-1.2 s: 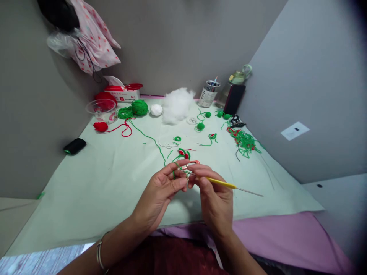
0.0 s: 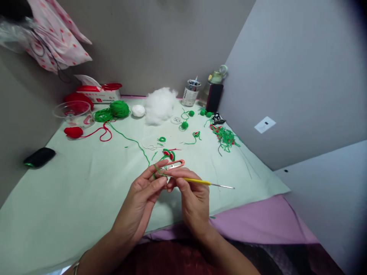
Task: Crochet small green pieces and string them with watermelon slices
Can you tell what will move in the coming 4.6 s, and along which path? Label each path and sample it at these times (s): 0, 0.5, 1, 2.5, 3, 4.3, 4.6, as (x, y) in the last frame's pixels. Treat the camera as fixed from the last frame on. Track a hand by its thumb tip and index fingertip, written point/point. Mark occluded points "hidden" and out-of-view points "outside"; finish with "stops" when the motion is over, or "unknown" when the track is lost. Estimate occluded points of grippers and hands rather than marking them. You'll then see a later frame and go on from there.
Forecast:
yellow-handled crochet hook: (197, 181) (206, 179) (208, 181) (200, 178) (173, 167) (173, 167) (170, 178)
small green crochet piece: (163, 176) (163, 178) (164, 181) (164, 177) (144, 167) (147, 169) (146, 171)
left hand: (168, 175)/(168, 162) (165, 177)/(169, 164) (166, 182)/(169, 167) (164, 175)/(165, 171) (143, 167)/(137, 164) (148, 166)/(144, 163) (144, 164)/(144, 162)
right hand: (177, 176)/(169, 174) (187, 176)/(179, 176) (190, 180)/(183, 179) (183, 175)/(177, 174) (203, 163)/(205, 162) (195, 166)/(193, 163) (184, 180)/(170, 176)

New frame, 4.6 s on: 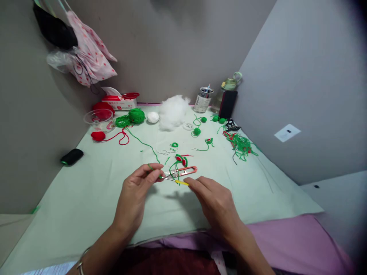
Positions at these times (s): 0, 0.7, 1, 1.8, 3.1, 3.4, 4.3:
yellow-handled crochet hook: (183, 183) (188, 179) (194, 175) (210, 198) (210, 201) (209, 194) (217, 184)
small green crochet piece: (161, 175) (176, 183) (178, 187) (174, 187) (178, 187) (179, 187) (177, 186)
left hand: (160, 168)/(160, 166) (183, 193)/(186, 178) (182, 193)/(182, 170) (180, 188)/(172, 159) (181, 185)/(182, 167) (181, 187)/(180, 165) (179, 184)/(183, 171)
right hand: (198, 187)/(184, 182) (175, 185)/(172, 185) (182, 178)/(182, 184) (189, 192)/(180, 192) (188, 192)/(181, 187) (191, 188)/(184, 185) (206, 183)/(196, 183)

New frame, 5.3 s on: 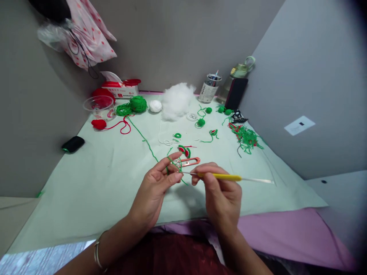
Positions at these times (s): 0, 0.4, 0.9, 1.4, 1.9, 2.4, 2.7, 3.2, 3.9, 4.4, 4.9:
yellow-handled crochet hook: (221, 176) (220, 174) (198, 207) (228, 183) (220, 179) (225, 170) (202, 208) (223, 176) (235, 180) (222, 167) (221, 181)
left hand: (183, 171)/(181, 153) (185, 173)/(184, 158) (187, 171)/(188, 157) (188, 173)/(188, 158) (188, 174)/(187, 156) (182, 172)/(185, 157) (189, 173)/(187, 155) (191, 174)/(191, 159) (188, 172)/(189, 158) (191, 182)/(189, 158) (192, 176)/(186, 152)
right hand: (203, 175)/(193, 172) (208, 170)/(198, 171) (189, 185)/(183, 174) (203, 176)/(195, 172) (199, 174)/(192, 173) (212, 167)/(203, 170) (193, 180)/(185, 178) (197, 173)/(189, 171) (206, 172)/(197, 169) (209, 164)/(201, 163) (198, 174)/(190, 170)

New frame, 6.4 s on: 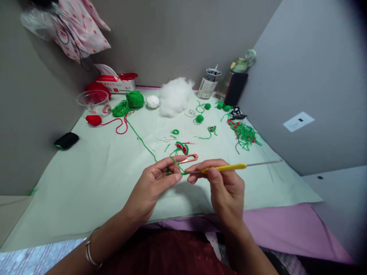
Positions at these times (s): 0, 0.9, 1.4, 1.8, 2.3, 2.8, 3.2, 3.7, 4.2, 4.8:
yellow-handled crochet hook: (225, 168) (228, 177) (234, 180) (222, 175) (226, 172) (222, 167) (225, 165) (221, 212) (233, 200) (232, 178)
loose green yarn skein: (120, 109) (121, 110) (121, 110) (121, 110) (124, 114) (124, 115) (124, 115) (124, 115) (124, 115) (128, 117)
left hand: (184, 173)/(186, 158) (188, 172)/(191, 158) (184, 167)/(189, 157) (188, 171)/(185, 152) (185, 170)/(182, 149) (189, 173)/(190, 155) (185, 173)/(188, 157) (182, 172)/(180, 153) (184, 172)/(183, 155) (187, 172)/(187, 153)
right hand: (210, 167)/(196, 169) (204, 170)/(193, 169) (207, 173)/(200, 169) (201, 173)/(193, 169) (208, 170)/(200, 169) (206, 166)/(198, 166) (210, 166)/(200, 168) (193, 191)/(184, 183) (201, 188)/(191, 183) (208, 174)/(196, 173)

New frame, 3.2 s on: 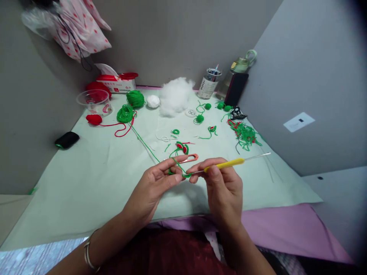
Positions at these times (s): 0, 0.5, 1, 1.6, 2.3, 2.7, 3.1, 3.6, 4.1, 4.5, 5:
yellow-handled crochet hook: (225, 165) (221, 211) (233, 200) (232, 178) (227, 176) (225, 191) (226, 177) (228, 170) (222, 165) (223, 162) (229, 170)
small green crochet piece: (187, 176) (183, 175) (185, 177) (188, 172) (188, 174) (187, 171) (187, 172) (183, 169) (188, 171) stops
loose green yarn skein: (125, 114) (125, 114) (125, 114) (128, 116) (128, 117) (128, 117) (128, 117) (129, 118) stops
left hand: (185, 173)/(188, 157) (182, 171)/(180, 153) (184, 172)/(183, 155) (187, 171)/(187, 153) (191, 177)/(192, 159) (188, 170)/(190, 156) (190, 173)/(191, 158) (184, 167)/(182, 152) (186, 170)/(188, 156) stops
right hand: (210, 166)/(200, 167) (193, 190)/(184, 183) (201, 187)/(191, 182) (208, 174)/(197, 172) (204, 171)/(196, 171) (200, 179)/(194, 172) (202, 171)/(194, 169) (206, 169)/(197, 167) (208, 163)/(200, 164) (212, 163)/(200, 166) (210, 168)/(198, 169)

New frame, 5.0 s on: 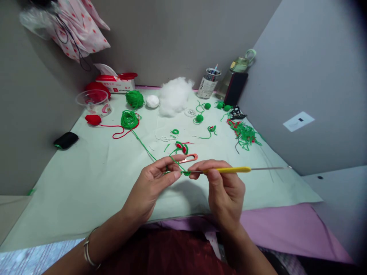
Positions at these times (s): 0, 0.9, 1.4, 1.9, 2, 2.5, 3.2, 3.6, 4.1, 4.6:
yellow-handled crochet hook: (229, 170) (224, 174) (218, 197) (224, 176) (216, 186) (226, 168) (228, 164) (224, 195) (228, 162) (236, 176)
left hand: (183, 170)/(185, 157) (188, 172)/(191, 157) (186, 169)/(190, 157) (187, 169)/(191, 159) (188, 169)/(190, 158) (185, 168)/(183, 151) (186, 172)/(189, 153) (192, 172)/(189, 152) (188, 170)/(190, 154) (186, 169)/(187, 155)
right hand: (209, 168)/(198, 170) (203, 170)/(193, 170) (194, 180)/(186, 173) (199, 172)/(191, 170) (193, 177)/(185, 171) (211, 166)/(204, 167) (216, 164)/(206, 167) (197, 174)/(192, 168) (217, 162)/(205, 166) (214, 171)/(202, 170)

